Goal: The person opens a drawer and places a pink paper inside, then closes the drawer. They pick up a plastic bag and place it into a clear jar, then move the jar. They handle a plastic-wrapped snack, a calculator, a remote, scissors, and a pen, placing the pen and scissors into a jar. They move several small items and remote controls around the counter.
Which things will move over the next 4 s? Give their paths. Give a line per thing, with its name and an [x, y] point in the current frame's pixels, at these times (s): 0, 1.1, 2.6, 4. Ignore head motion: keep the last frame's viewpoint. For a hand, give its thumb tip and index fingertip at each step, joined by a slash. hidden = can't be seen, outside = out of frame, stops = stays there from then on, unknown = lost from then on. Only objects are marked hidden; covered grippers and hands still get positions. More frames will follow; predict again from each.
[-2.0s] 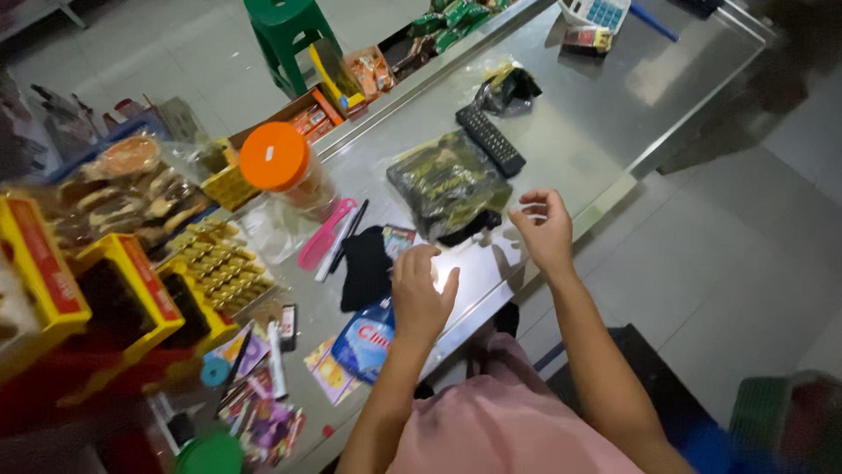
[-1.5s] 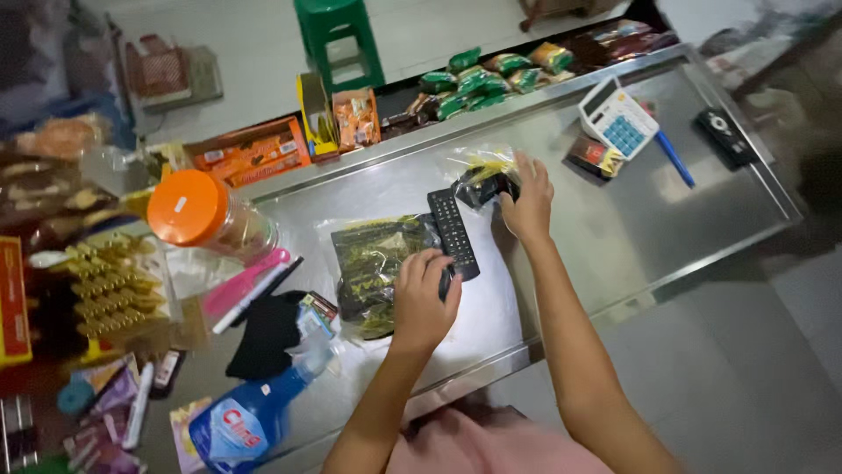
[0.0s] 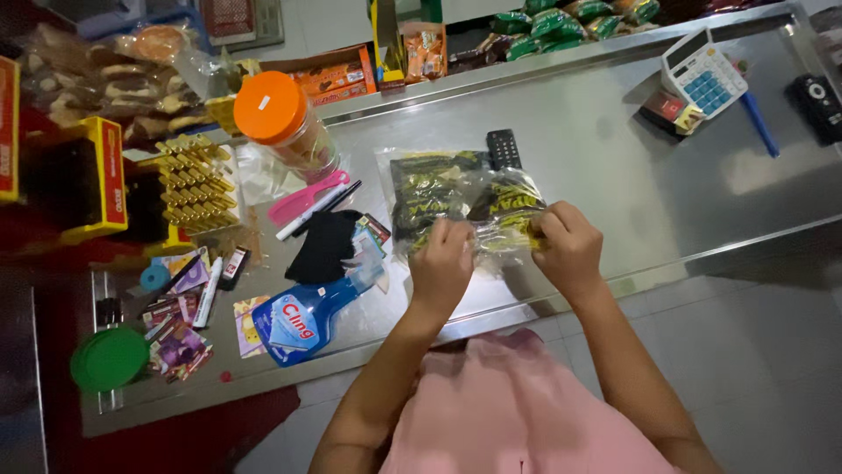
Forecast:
large yellow-printed plastic bag with dark contents: [432, 198] [432, 198] [400, 193] outside
small yellow-printed clear plastic bag: [503, 213] [467, 244] [437, 218] outside
left hand: [466, 243]/[468, 231] [469, 206]/[469, 199] [453, 249]/[451, 243] [794, 369]/outside
right hand: [537, 226]/[535, 219] [464, 266]/[479, 230] [420, 237]/[409, 214] outside

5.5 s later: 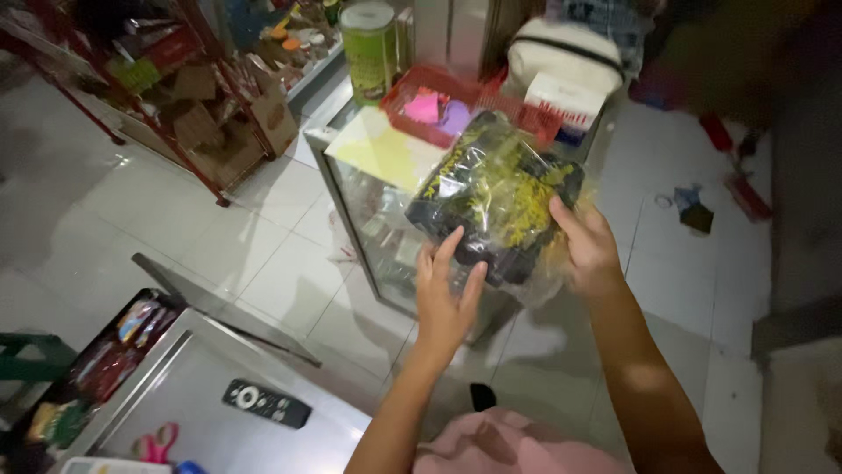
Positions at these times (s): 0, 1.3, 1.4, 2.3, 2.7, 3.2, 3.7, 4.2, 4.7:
large yellow-printed plastic bag with dark contents: [489, 198] [452, 147] stops
small yellow-printed clear plastic bag: [516, 217] [467, 148] stops
white calculator with blue keys: [112, 467] [112, 467] [112, 467] [112, 467] outside outside outside outside outside
left hand: [481, 266]/[457, 229] [453, 329]/[421, 309] [440, 386]/[419, 366] outside outside outside outside outside outside
right hand: [558, 203]/[545, 194] [413, 317]/[378, 326] [367, 375]/[346, 434] outside/[166, 459] outside/[60, 464] outside/[38, 473] outside/[101, 469] outside outside

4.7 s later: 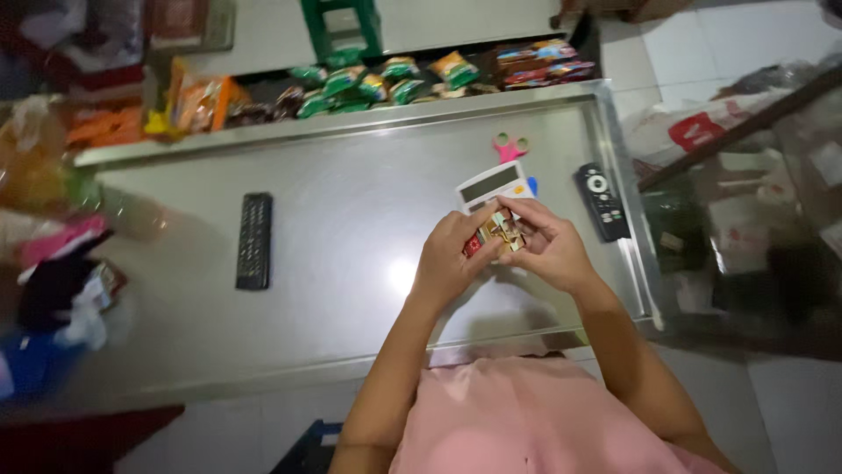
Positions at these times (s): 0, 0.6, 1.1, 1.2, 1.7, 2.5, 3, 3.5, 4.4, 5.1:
white calculator with blue keys: [497, 198] [497, 198] [497, 198] [497, 198] [497, 198] [493, 225] [454, 230] [446, 232] [431, 244] [431, 244]
red and yellow cigarette pack: [495, 234] [730, 243] outside outside outside hidden hidden hidden hidden hidden
blue pen: [533, 187] [533, 187] [533, 187] [533, 187] [533, 187] [533, 187] [533, 187] [528, 215] [490, 159] [596, 192]
pink-handled scissors: [509, 150] [509, 150] [509, 150] [509, 150] [509, 150] [509, 150] [509, 150] [509, 150] [481, 171] [504, 256]
small black remote with white ring: [601, 201] [601, 201] [601, 201] [601, 201] [601, 201] [601, 201] [601, 201] [601, 201] [601, 201] [585, 191]
left hand: [498, 243]/[492, 204] [729, 254]/[754, 195] outside outside outside [512, 240]/[474, 215] [458, 234]/[418, 219] [458, 240]/[423, 215] [463, 231]/[453, 211] [498, 220]/[507, 216]
right hand: [502, 262]/[500, 200] [736, 262]/[757, 226] outside outside outside [540, 235]/[544, 218] [489, 240]/[488, 229] [520, 201]/[536, 198] [475, 183]/[496, 158] [558, 206]/[585, 183]

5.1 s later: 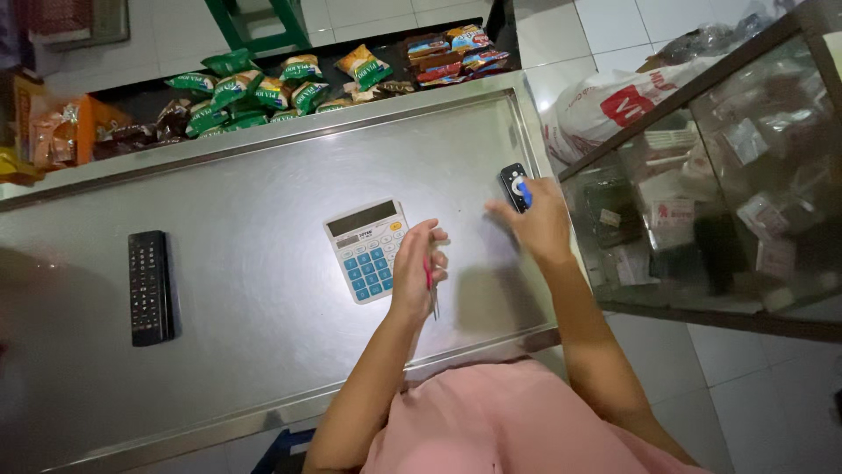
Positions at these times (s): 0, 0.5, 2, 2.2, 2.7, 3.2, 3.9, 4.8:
blue pen: [525, 195] [483, 244] outside outside outside outside outside outside
pink-handled scissors: [429, 274] [408, 318] outside outside outside outside outside outside
small black remote with white ring: [517, 190] [466, 255] outside outside outside outside stops
left hand: [425, 230]/[436, 223] [420, 281]/[409, 266] outside outside outside outside outside outside
right hand: [488, 210]/[515, 184] [459, 265]/[474, 244] outside outside outside outside outside outside

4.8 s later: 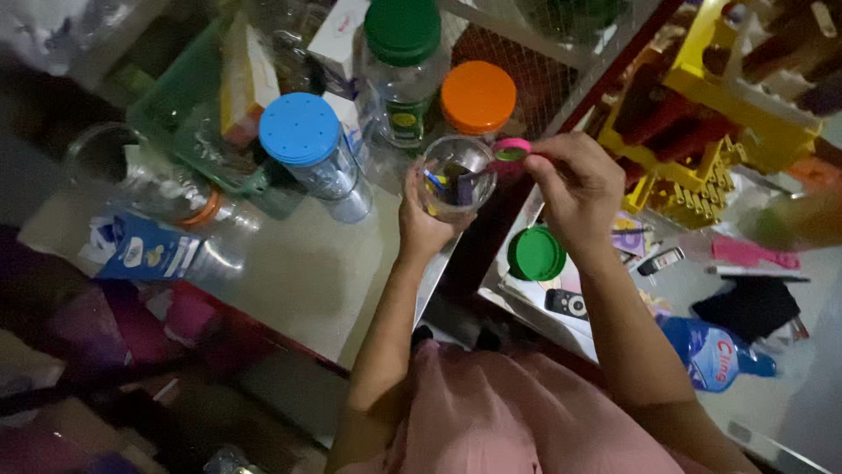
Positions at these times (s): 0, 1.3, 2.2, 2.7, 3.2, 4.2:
blue pen: [438, 183] [674, 269] [741, 273] [751, 274] [743, 274] [753, 274]
pink-handled scissors: [503, 155] [694, 282] [749, 289] [759, 290] [756, 296] [766, 295]
clear lidless plastic jar: [454, 178] [639, 258] [692, 255] [704, 262] [707, 271] [718, 274]
black cloth: [747, 307] [747, 307] outside outside stops
white marker pen: [753, 271] [753, 271] [753, 271] [735, 272] [797, 282] [747, 285]
left hand: [478, 216]/[418, 157] [695, 296]/[679, 217] [749, 303]/[745, 236] [768, 307]/[758, 234] [756, 304]/[755, 238] [769, 304]/[766, 235]
right hand: [525, 159]/[534, 152] [801, 288]/[813, 282] outside [763, 295]/[769, 281] [833, 308]/outside outside

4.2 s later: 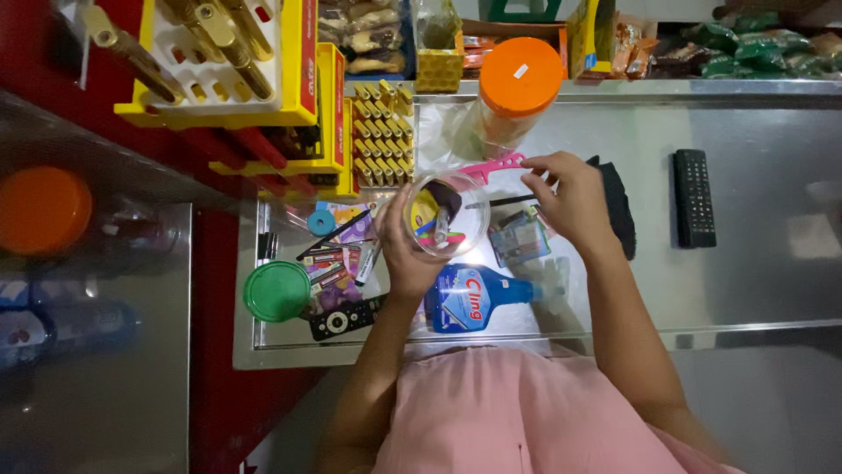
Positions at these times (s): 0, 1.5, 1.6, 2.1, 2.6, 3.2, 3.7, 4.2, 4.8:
pink-handled scissors: [446, 240] [448, 239] [447, 236] [454, 239] [460, 232] [449, 235] [438, 262] [317, 356] [181, 376]
clear lidless plastic jar: [445, 217] [450, 216] [451, 215] [455, 213] [456, 204] [447, 206] [437, 230] [309, 331] [169, 344]
black pen: [505, 200] [462, 231] [463, 230] [467, 229] [470, 225] hidden hidden hidden hidden
pink comb: [488, 169] [494, 167] [492, 171] [540, 143] [483, 200] [433, 208] [419, 232] [303, 332] [200, 343]
small stack of colorful cards: [520, 237] [520, 237] [520, 237] [520, 237] [520, 237] [513, 233] [552, 184] [304, 324] [177, 340]
left hand: [464, 239]/[403, 192] [465, 234]/[407, 190] [466, 233]/[407, 190] [471, 236]/[412, 190] [474, 238]/[412, 187] [466, 239]/[405, 193] [459, 260]/[385, 225] [340, 354]/[259, 317] [218, 355]/[119, 350]
right hand: [525, 184]/[525, 169] [519, 170]/[531, 153] [520, 174]/[530, 160] [603, 165]/[610, 163] [524, 201]/[519, 186] [529, 240]/[524, 210] [570, 199]/[581, 167] [345, 354]/[308, 349] [210, 346]/[137, 348]

